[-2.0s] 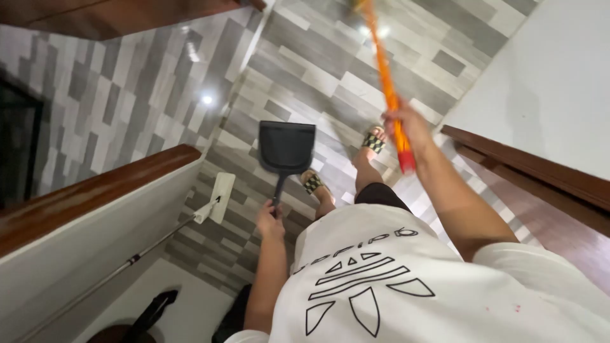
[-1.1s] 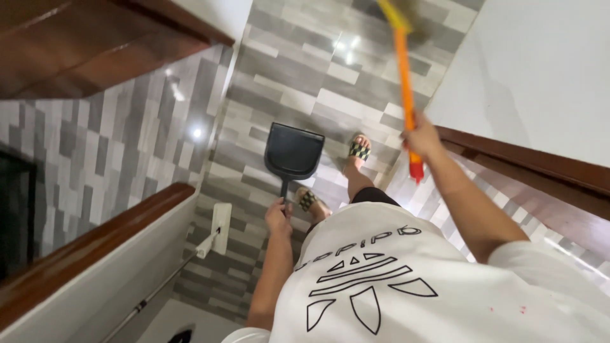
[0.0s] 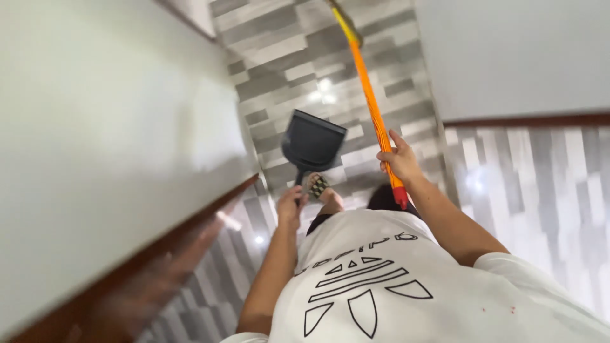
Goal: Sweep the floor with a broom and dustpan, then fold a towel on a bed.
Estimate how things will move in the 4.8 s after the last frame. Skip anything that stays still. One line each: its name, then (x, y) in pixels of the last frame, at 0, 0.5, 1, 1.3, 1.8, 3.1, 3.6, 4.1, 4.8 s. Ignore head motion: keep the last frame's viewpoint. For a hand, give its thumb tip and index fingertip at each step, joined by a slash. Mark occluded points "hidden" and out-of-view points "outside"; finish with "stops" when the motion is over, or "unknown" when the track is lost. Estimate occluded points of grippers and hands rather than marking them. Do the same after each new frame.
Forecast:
straw broom with orange handle: (365, 81) (399, 116) (404, 40) (422, 112) outside (382, 36) outside outside outside
black dustpan: (312, 146) (295, 104) (323, 63) (328, 44) (287, 14) (290, 3) (278, 0) outside outside
left hand: (297, 195)/(298, 188) (269, 143)/(272, 139) (275, 91)/(279, 87) (278, 69)/(283, 63) (244, 36)/(248, 31) (245, 27)/(248, 23) (240, 23)/(243, 21) (226, 2)/outside outside
right hand: (380, 158)/(391, 132) (383, 151)/(384, 148) (375, 114)/(390, 103) (379, 136)/(394, 136) (339, 42)/(342, 36) (351, 71)/(363, 71) (327, 23)/(339, 19) (323, 9)/(328, 7) outside

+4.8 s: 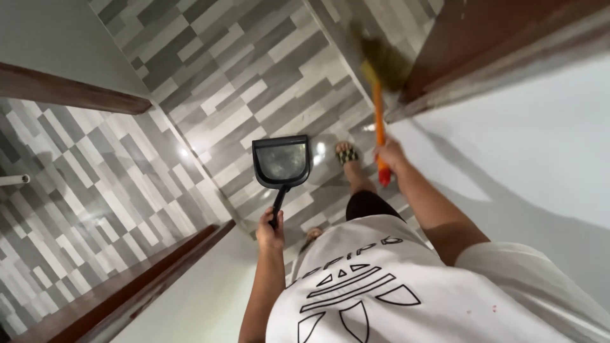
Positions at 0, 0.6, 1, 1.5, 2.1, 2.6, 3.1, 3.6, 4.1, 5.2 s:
straw broom with orange handle: (377, 100) outside (318, 72) (379, 131) (363, 138) (308, 155) outside outside (282, 244) (304, 218)
black dustpan: (282, 166) (301, 115) (299, 140) (298, 195) (327, 235) (337, 224) (350, 284) (365, 329) (360, 308) (362, 262)
left hand: (269, 214)/(270, 209) (290, 180)/(291, 175) (297, 200)/(296, 195) (310, 256)/(307, 248) (342, 285)/(340, 279) (376, 273)/(370, 267) (401, 312)/(396, 307) outside (413, 318)/(410, 311) (399, 283)/(402, 279)
right hand: (375, 148)/(374, 139) (374, 69)/(375, 47) (352, 123)/(346, 104) (402, 187)/(398, 169) (395, 185)/(389, 165) (360, 193)/(353, 186) (385, 340)/outside (359, 340)/(363, 340) (318, 230)/(319, 230) (338, 195)/(336, 195)

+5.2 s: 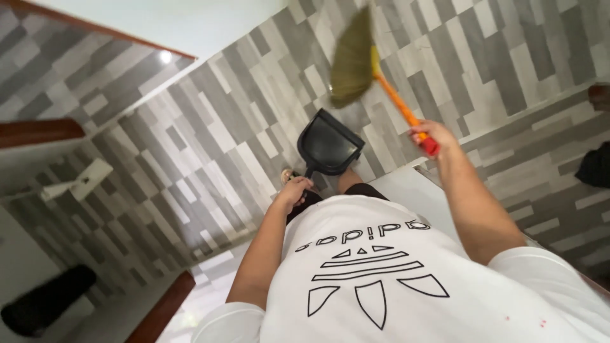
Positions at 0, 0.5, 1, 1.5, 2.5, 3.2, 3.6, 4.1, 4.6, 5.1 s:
straw broom with orange handle: (384, 84) (394, 66) (471, 30) (446, 114) outside (348, 12) outside outside outside outside
black dustpan: (328, 146) (319, 116) (336, 69) (361, 36) (398, 0) (427, 22) (424, 11) outside outside outside
left hand: (307, 182)/(311, 185) (298, 142)/(299, 144) (299, 92)/(300, 96) (316, 33)/(315, 37) (350, 21)/(347, 23) (398, 62)/(391, 60) (393, 63)/(395, 68) (406, 28)/(408, 33) outside outside
right hand: (411, 127)/(406, 125) (431, 143)/(429, 126) (442, 103)/(450, 91) (370, 140)/(395, 143) (477, 33)/(476, 25) (385, 35)/(375, 42) outside (568, 15)/(557, 14) outside outside

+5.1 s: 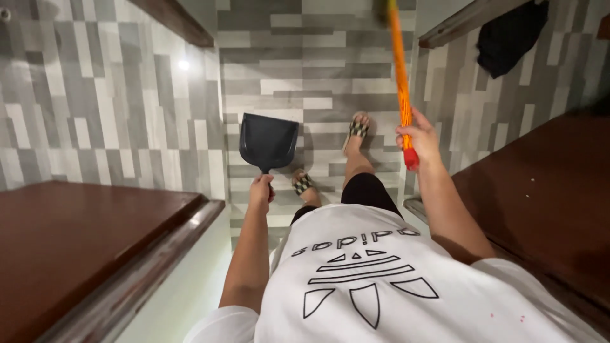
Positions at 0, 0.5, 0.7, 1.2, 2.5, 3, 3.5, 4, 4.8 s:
straw broom with orange handle: (399, 62) (385, 23) outside outside outside outside outside outside outside
black dustpan: (268, 145) (297, 74) (308, 37) outside outside outside outside outside outside
left hand: (270, 176)/(271, 178) (296, 106)/(297, 106) (301, 73)/(304, 73) outside outside outside outside outside outside
right hand: (400, 129)/(406, 106) (437, 78)/(425, 69) (488, 17)/(479, 4) outside outside outside outside outside outside

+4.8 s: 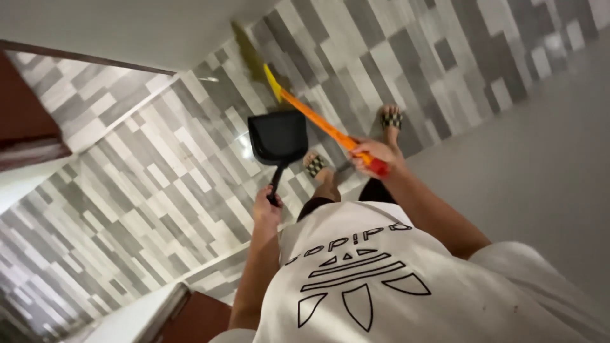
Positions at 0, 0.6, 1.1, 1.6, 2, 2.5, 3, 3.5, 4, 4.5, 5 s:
straw broom with orange handle: (298, 105) (436, 133) (320, 121) (485, 78) (444, 20) (315, 22) (162, 95) (212, 209) (368, 153) (260, 187) (179, 209)
black dustpan: (278, 142) (273, 148) (267, 152) (274, 121) (274, 107) (240, 131) (228, 163) (256, 133) (293, 121) (283, 140) (252, 188)
left hand: (269, 188)/(271, 187) (251, 191)/(252, 188) (247, 181)/(252, 181) (250, 162)/(254, 160) (264, 155)/(270, 150) (265, 180)/(269, 179) (259, 188)/(261, 186) (312, 131)/(314, 125) (346, 87)/(342, 91) (331, 114)/(329, 110) (303, 188)/(302, 181)
right hand: (355, 151)/(344, 141) (397, 166)/(402, 160) (357, 176)/(355, 169) (427, 132)/(442, 117) (433, 40)/(433, 42) (326, 70)/(327, 68) (212, 119)/(208, 110) (268, 157)/(259, 161) (355, 132)/(353, 130) (250, 150)/(254, 148) (201, 163)/(197, 169)

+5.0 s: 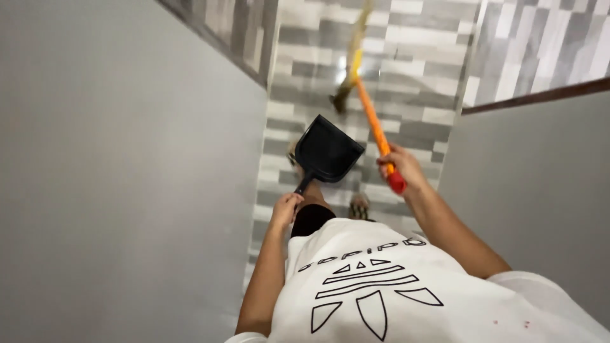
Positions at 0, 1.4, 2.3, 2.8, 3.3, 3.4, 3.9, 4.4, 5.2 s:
straw broom with orange handle: (364, 95) outside outside outside (384, 26) (390, 25) (433, 51) (399, 94) (373, 87)
black dustpan: (326, 153) (318, 9) outside outside outside outside (362, 2) outside outside
left hand: (296, 196)/(301, 199) (280, 42)/(284, 46) outside outside outside outside outside outside outside
right hand: (382, 157)/(380, 140) (381, 4)/(377, 8) outside outside (341, 50)/(344, 45) (335, 52)/(338, 49) (400, 73)/(401, 67) (357, 108)/(361, 101) (331, 62)/(329, 52)

